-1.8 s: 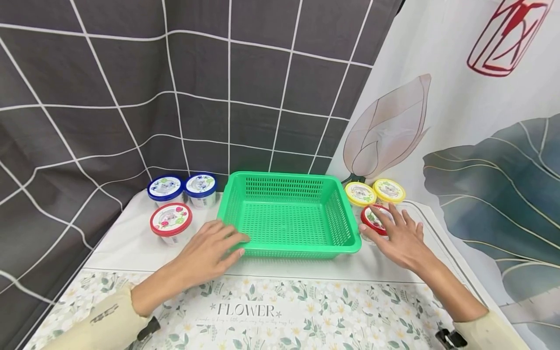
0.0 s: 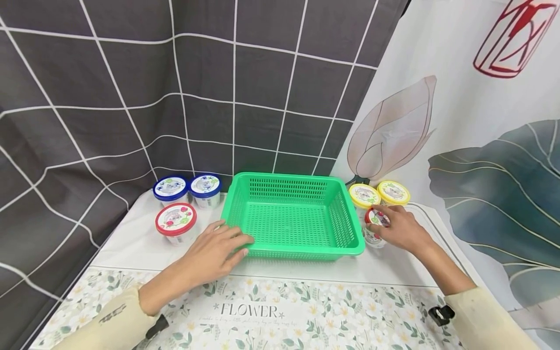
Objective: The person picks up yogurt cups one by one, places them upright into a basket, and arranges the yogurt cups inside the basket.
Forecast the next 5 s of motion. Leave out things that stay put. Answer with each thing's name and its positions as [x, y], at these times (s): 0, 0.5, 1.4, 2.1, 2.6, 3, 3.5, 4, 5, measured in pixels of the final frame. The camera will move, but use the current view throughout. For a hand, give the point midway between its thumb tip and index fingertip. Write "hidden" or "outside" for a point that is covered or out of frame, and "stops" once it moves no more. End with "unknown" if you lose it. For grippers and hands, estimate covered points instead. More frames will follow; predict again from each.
yogurt cup with red lid: [380, 226] [381, 227] [384, 230] [386, 221] [388, 211] [381, 198] [359, 193] [343, 207] [329, 230]
right hand: [377, 217] [376, 221] [375, 224] [381, 214] [383, 204] [377, 192] [358, 190] [340, 205] [324, 230]

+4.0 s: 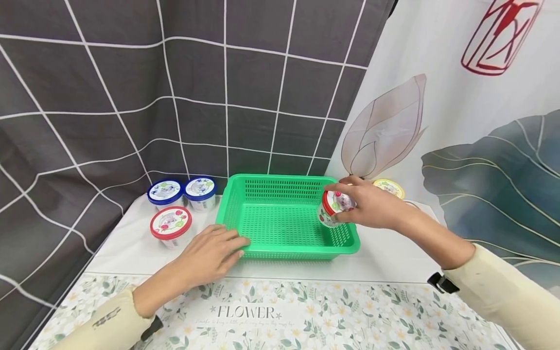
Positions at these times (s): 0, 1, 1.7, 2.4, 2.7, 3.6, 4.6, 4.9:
yogurt cup with red lid: [337, 206] [324, 229] stops
right hand: [334, 204] [318, 229] [314, 233] [312, 233] [312, 232] [322, 216] [354, 199] [365, 197]

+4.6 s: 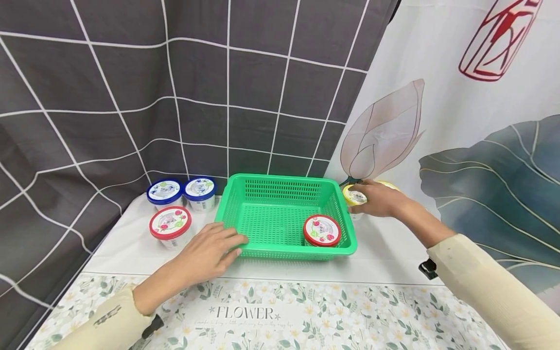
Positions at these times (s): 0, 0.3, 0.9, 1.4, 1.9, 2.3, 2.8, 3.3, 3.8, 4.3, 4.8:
yogurt cup with yellow lid: [386, 192] [386, 192] [386, 192] [383, 197] [383, 197] [381, 198] [383, 200] [394, 213] [388, 222] [380, 217] [374, 201]
right hand: [353, 201] [364, 198] [381, 199] [386, 197] [384, 194] [381, 193] [384, 194] [395, 209] [388, 221] [381, 217] [371, 202]

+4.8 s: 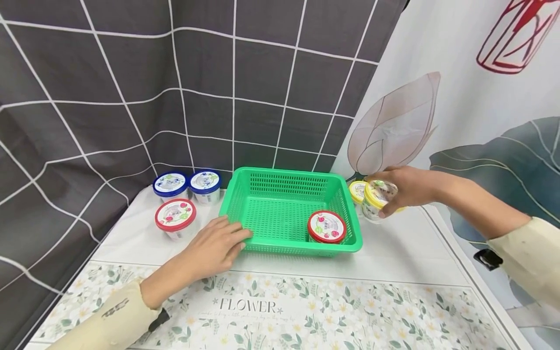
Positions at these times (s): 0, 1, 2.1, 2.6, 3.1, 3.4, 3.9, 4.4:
yogurt cup with yellow lid: [382, 200] [342, 188] [325, 197] [322, 199] stops
right hand: [378, 199] [335, 183] [320, 195] [316, 196] [314, 197] [314, 197] [314, 196] [319, 189]

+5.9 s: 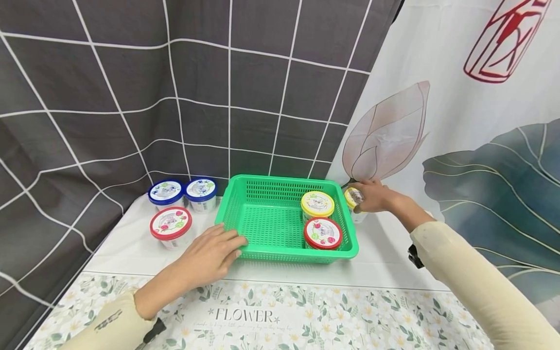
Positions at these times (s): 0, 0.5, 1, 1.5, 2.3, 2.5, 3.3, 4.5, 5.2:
yogurt cup with yellow lid: [359, 202] [358, 202] [358, 202] [358, 203] [360, 208] [360, 208] [366, 196] [345, 186] [320, 190]
right hand: [357, 198] [355, 197] [354, 197] [354, 197] [356, 206] [357, 205] [365, 191] [344, 183] [320, 187]

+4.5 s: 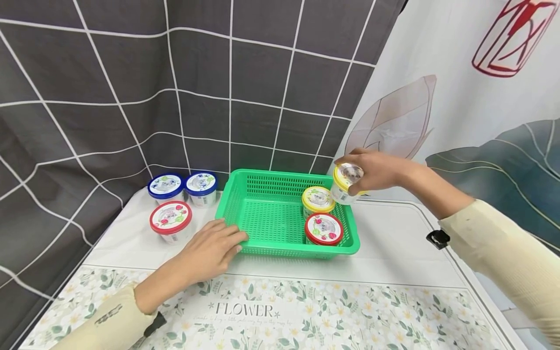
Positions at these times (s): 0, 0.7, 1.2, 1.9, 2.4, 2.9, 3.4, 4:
yogurt cup with yellow lid: [348, 183] [323, 186] [307, 192] [290, 207] [283, 221] [282, 227] stops
right hand: [347, 179] [322, 183] [305, 190] [287, 206] [279, 221] [278, 229] stops

